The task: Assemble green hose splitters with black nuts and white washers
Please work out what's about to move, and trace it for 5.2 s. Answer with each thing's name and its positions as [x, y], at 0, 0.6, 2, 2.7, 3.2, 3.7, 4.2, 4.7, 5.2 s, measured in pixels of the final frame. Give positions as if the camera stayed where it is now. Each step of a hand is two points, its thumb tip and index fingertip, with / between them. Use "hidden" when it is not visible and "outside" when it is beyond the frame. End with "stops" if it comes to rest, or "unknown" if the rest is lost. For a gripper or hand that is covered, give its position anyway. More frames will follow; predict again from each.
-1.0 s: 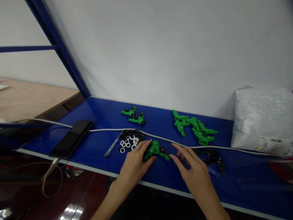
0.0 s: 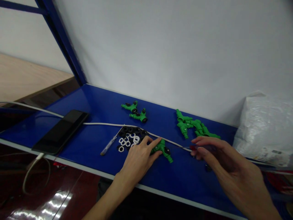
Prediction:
left hand: [159, 152]/[161, 138] [159, 152]/[161, 138] [156, 149]/[159, 138] [157, 149]/[159, 138] [156, 150]/[159, 138] stops
right hand: [198, 149]/[195, 146] [190, 146]/[187, 144] [183, 139]/[177, 141] [190, 151]/[174, 139] [186, 150]/[173, 138] [189, 148]/[176, 144] [187, 148]/[175, 145] [185, 146]/[175, 143] [181, 149]/[180, 148]

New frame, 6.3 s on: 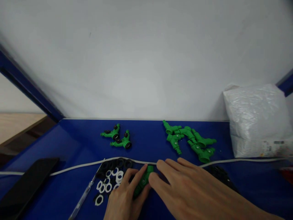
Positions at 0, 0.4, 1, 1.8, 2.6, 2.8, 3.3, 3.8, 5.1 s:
red and purple screwdriver: hidden hidden hidden hidden hidden hidden hidden [193, 195] [205, 199]
right hand: [158, 184]/[152, 181] [160, 175]/[157, 177] [167, 179]/[159, 180] [161, 183]/[155, 184] [162, 183]/[154, 184] [162, 184]/[154, 184] [171, 190]/[157, 177] [220, 208]/[192, 198] [237, 201]/[231, 186]

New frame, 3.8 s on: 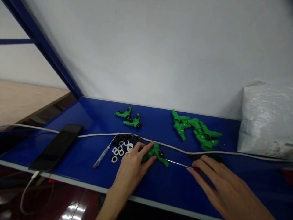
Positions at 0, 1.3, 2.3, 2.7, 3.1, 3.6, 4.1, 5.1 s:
green hose splitter: [156, 153] [156, 151] [157, 152] [157, 152] [157, 152] [157, 153] [156, 153] [149, 153]
red and purple screwdriver: [192, 167] [201, 175] stops
black valve knob: hidden hidden hidden hidden [203, 164] [186, 168] [168, 163] hidden
left hand: [153, 155]/[155, 142] [154, 155]/[154, 142] [153, 154]/[155, 142] [153, 155]/[155, 142] [154, 156]/[155, 143] [154, 156]/[155, 143] [155, 158]/[156, 143] [153, 158]/[153, 148]
right hand: [215, 177]/[191, 169] [230, 179]/[228, 170] [224, 176]/[222, 165] [225, 172]/[222, 165] [203, 168]/[203, 160] [188, 171]/[187, 163] [167, 169]/[166, 157] [154, 156]/[150, 155]

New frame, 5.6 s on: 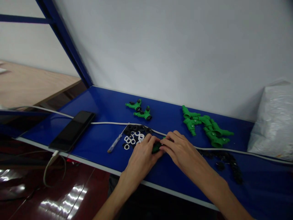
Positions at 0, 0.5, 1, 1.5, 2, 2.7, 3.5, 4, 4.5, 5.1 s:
green hose splitter: [157, 146] [166, 145] stops
red and purple screwdriver: [209, 169] [209, 169] [218, 166] [196, 138] [181, 132] [177, 135] [173, 135] [170, 131] [172, 131] [175, 131]
black valve knob: hidden [157, 147] [161, 144] stops
right hand: [162, 146]/[161, 147] [210, 168]/[195, 160] [219, 174]/[215, 166] [191, 137]/[190, 136] [177, 134]/[177, 129] [173, 138]/[171, 135] [168, 135]/[167, 137] [174, 134]/[162, 131] [178, 132]/[162, 122] [173, 134]/[166, 130]

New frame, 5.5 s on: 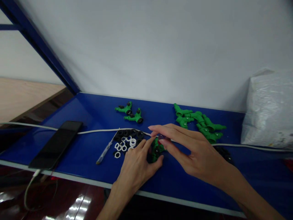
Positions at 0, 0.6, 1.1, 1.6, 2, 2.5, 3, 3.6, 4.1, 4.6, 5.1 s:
red and purple screwdriver: [161, 138] [164, 148] [166, 146] [167, 146] [167, 147] [167, 147] [168, 147] hidden hidden hidden [168, 147]
left hand: [158, 154]/[155, 145] [162, 165]/[156, 145] [165, 169]/[153, 144] [165, 170]/[152, 146] [165, 169]/[153, 148] stops
right hand: [163, 142]/[147, 132] [172, 152]/[153, 143] [172, 149]/[160, 138] [178, 147]/[164, 139] [179, 148]/[162, 140] [178, 148]/[162, 139] [181, 150]/[162, 142] [175, 147]/[163, 146] unknown

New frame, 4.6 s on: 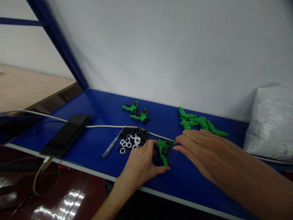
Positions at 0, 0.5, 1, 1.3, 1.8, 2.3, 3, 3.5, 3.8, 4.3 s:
right hand: [189, 143]/[180, 154] [196, 150]/[172, 147] [179, 146]/[174, 146] [180, 141]/[182, 147] [180, 152]/[168, 155] [187, 150]/[171, 155] [171, 143]/[173, 149] [177, 146]/[170, 144] [183, 145]/[171, 143] [181, 145]/[177, 147]

